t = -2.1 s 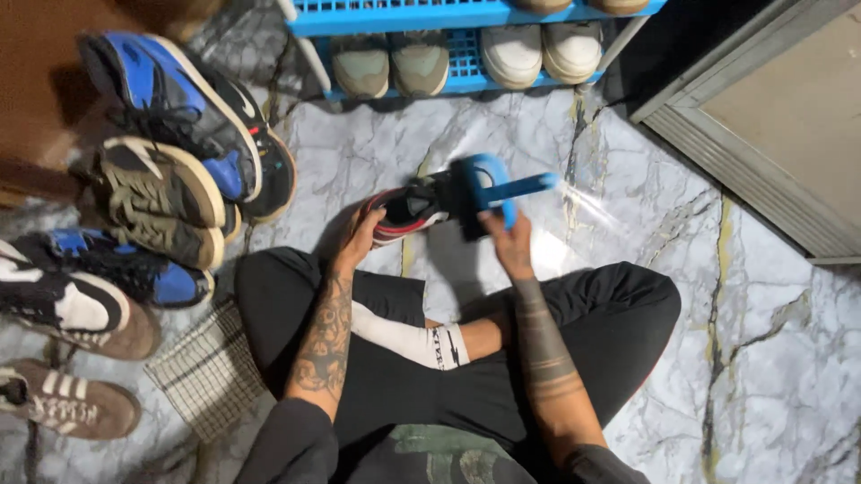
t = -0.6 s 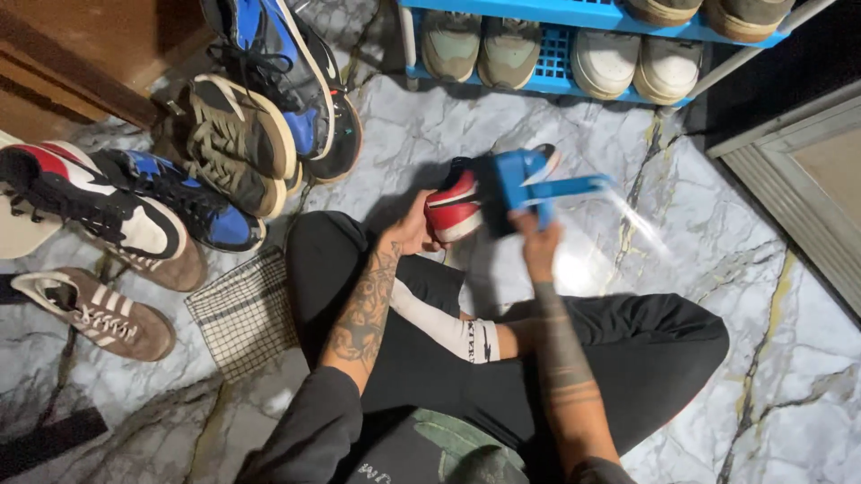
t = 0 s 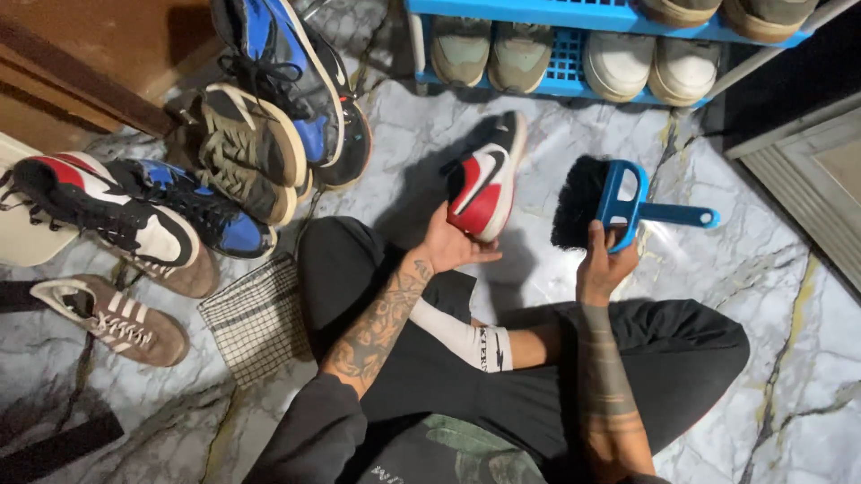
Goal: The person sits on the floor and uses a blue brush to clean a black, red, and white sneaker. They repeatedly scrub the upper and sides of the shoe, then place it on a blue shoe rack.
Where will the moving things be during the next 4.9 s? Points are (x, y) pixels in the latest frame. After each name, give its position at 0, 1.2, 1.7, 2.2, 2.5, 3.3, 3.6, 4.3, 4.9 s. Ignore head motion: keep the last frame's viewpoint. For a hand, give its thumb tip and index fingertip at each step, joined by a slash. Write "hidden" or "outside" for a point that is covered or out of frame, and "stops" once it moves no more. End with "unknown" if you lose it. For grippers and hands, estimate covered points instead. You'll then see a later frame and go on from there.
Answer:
blue brush with black bristles: (619, 207) (645, 212) (555, 220) (600, 212) (572, 210) (577, 235) stops
black, red and white sneaker: (487, 177) (498, 203) (511, 233) (492, 208) (469, 207) (501, 197) (553, 128) outside outside
left hand: (453, 200)/(490, 223) (449, 225)/(451, 183) (496, 245)/(478, 231) (456, 209)/(425, 187) (434, 208)/(403, 180) (427, 164)/(437, 118) (470, 71)/(451, 36) (518, 37)/outside (521, 42)/outside
right hand: (585, 236)/(588, 249) (617, 228)/(619, 241) (550, 253)/(554, 255) (580, 229)/(583, 237) (556, 224)/(560, 233) (566, 254)/(581, 223) (606, 217)/(638, 189) (566, 20)/outside (540, 15)/(562, 22)

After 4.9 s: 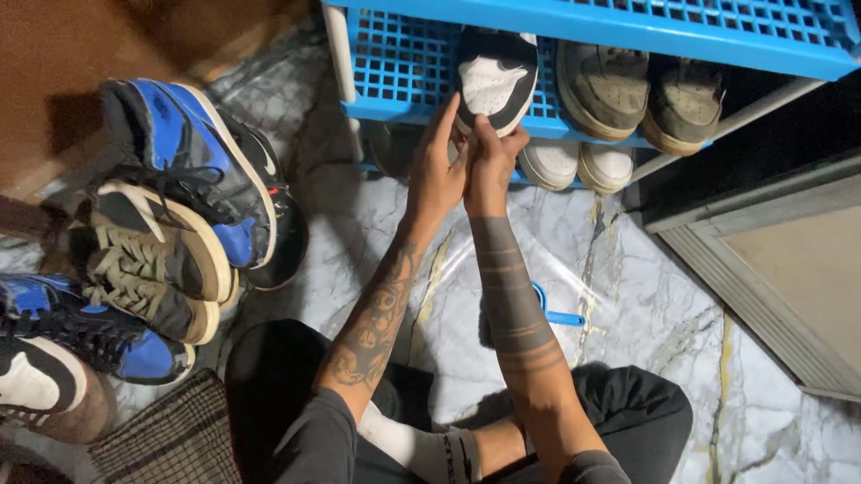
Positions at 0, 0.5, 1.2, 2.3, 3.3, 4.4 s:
blue brush with black bristles: (541, 309) (541, 309) (541, 309) (541, 309) (512, 294) (519, 287)
black, red and white sneaker: (495, 77) (489, 76) (494, 97) stops
black, red and white sneaker: (34, 374) (34, 374) (34, 374) outside (438, 281) (462, 296)
left hand: (465, 138)/(458, 93) (466, 129)/(457, 89) (222, 297)/(206, 276) outside (397, 286)/(395, 283) (436, 316)/(415, 285)
right hand: (483, 113)/(502, 115) (485, 120)/(496, 113) (317, 252)/(339, 226) (42, 403)/(14, 378) (539, 308)/(539, 290) (530, 289)/(545, 279)

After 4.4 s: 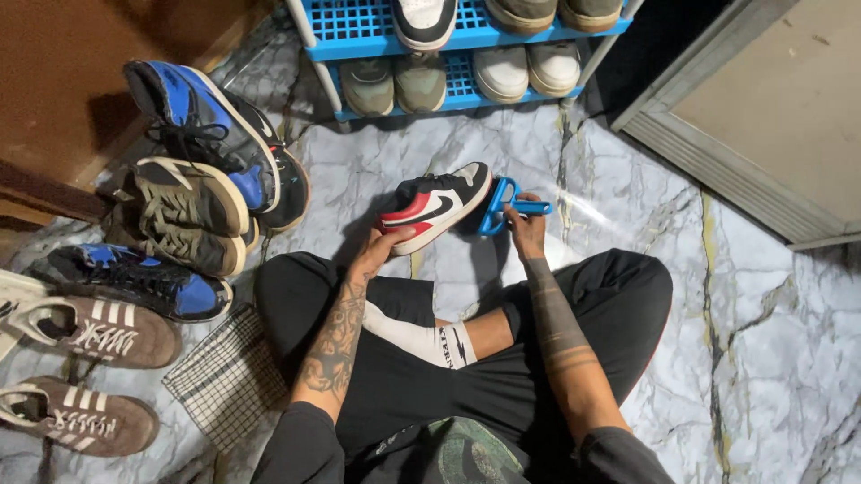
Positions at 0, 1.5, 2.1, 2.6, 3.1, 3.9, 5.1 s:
blue brush with black bristles: (499, 207) (450, 229) (460, 221) (531, 193) (536, 199) (481, 199) (444, 237)
black, red and white sneaker: (436, 207) (446, 211) (436, 206) (443, 208) (441, 206) (443, 214) (458, 207)
left hand: (419, 231)/(401, 215) (421, 250)/(414, 215) (426, 242)/(413, 217) (426, 251)/(409, 209) (417, 251)/(402, 207) (421, 241)/(397, 206) (436, 235)/(423, 214)
right hand: (508, 205)/(521, 195) (458, 242)/(460, 236) (472, 239)/(466, 233) (532, 199)/(534, 193) (538, 191)/(545, 188) (492, 221)/(488, 205) (459, 249)/(457, 235)

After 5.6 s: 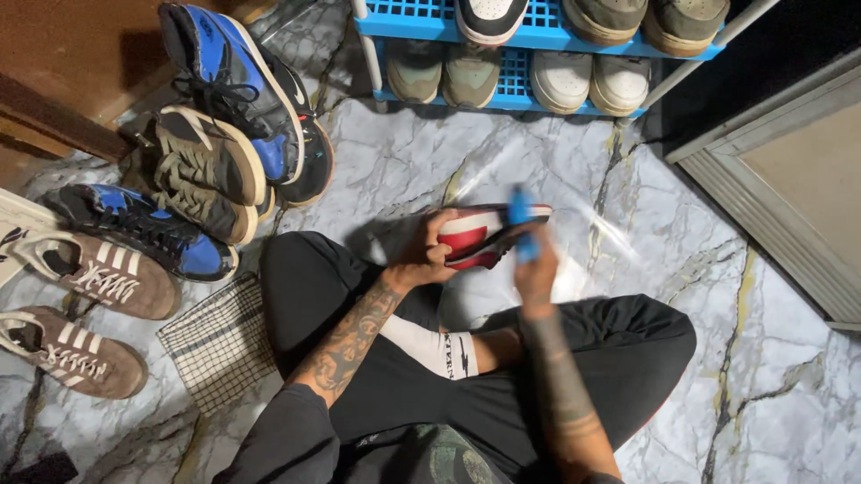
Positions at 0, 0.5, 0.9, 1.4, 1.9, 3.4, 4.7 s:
blue brush with black bristles: (521, 223) (591, 223) (540, 221) (514, 222) (502, 224) (512, 229) (544, 229)
black, red and white sneaker: (487, 233) (486, 231) (469, 231) (459, 213) (445, 213) (473, 247) (468, 231)
left hand: (464, 253)/(448, 241) (467, 249)/(440, 240) (460, 247)/(435, 231) (434, 232)/(432, 202) (405, 206)/(418, 230) (432, 211)/(431, 218) (445, 246)/(434, 207)
right hand: (528, 246)/(523, 240) (593, 217)/(599, 219) (563, 211)/(571, 209) (539, 213)/(545, 211) (523, 218)/(529, 211) (521, 259)/(520, 244) (573, 212)/(584, 218)

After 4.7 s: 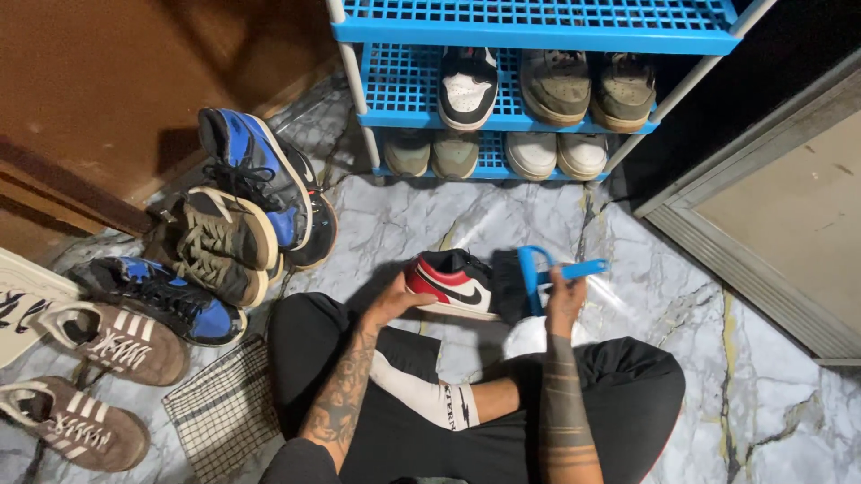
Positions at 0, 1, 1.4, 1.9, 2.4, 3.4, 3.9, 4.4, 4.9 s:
blue brush with black bristles: (531, 281) (536, 251) (471, 270) (445, 286) (490, 274) (496, 263) (505, 264) (556, 238) (590, 253)
black, red and white sneaker: (460, 285) (473, 263) (459, 262) (471, 254) (466, 263) (448, 268) (471, 267) (461, 261) (460, 258)
left hand: (440, 299)/(428, 265) (448, 264)/(423, 256) (427, 270)/(418, 268) (436, 263)/(412, 251) (453, 266)/(426, 250) (436, 268)/(418, 272) (452, 265)/(427, 256) (432, 255)/(405, 256) (428, 255)/(403, 260)
right hand: (556, 264)/(566, 269) (536, 271)/(542, 257) (487, 296)/(489, 285) (466, 311)/(457, 284) (490, 293)/(504, 274) (496, 286)/(508, 272) (511, 282)/(517, 274) (541, 267)/(551, 256) (566, 267)/(586, 263)

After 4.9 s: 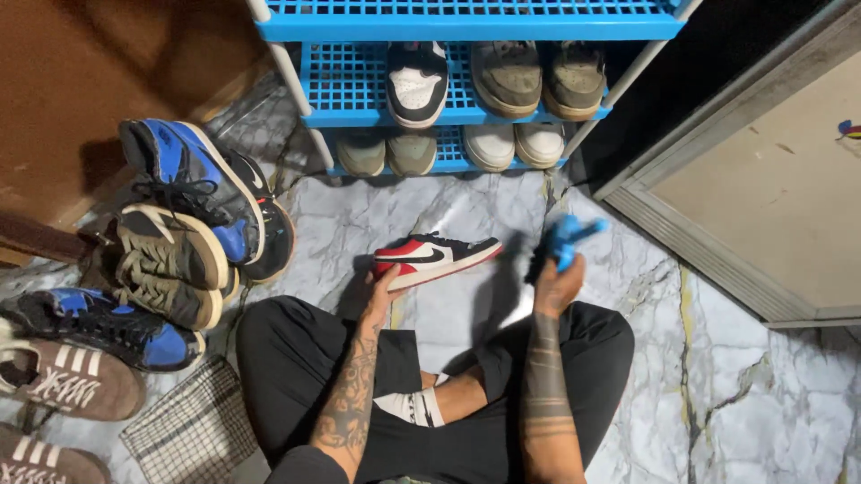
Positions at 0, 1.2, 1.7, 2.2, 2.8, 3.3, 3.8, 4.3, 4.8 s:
blue brush with black bristles: (561, 242) (527, 238) (518, 240) (469, 248) (490, 245) (434, 262) (421, 268) (418, 270) (433, 260)
black, red and white sneaker: (435, 258) (434, 265) (435, 265) (425, 264) (429, 264) (452, 258) (449, 255) stops
left hand: (403, 259)/(377, 264) (407, 259)/(386, 261) (409, 259)/(390, 256) (402, 260)/(392, 259) (410, 261)/(395, 258) (405, 285)/(402, 275) (396, 262)/(396, 260) (398, 261)/(395, 256) (396, 254)/(396, 259)
right hand: (539, 257)/(558, 251) (518, 252)/(526, 259) (502, 254)/(511, 251) (469, 265)/(475, 261) (482, 258)/(494, 255) (440, 281)/(446, 271) (436, 292)/(441, 286) (441, 299)/(440, 284) (446, 300)/(449, 276)

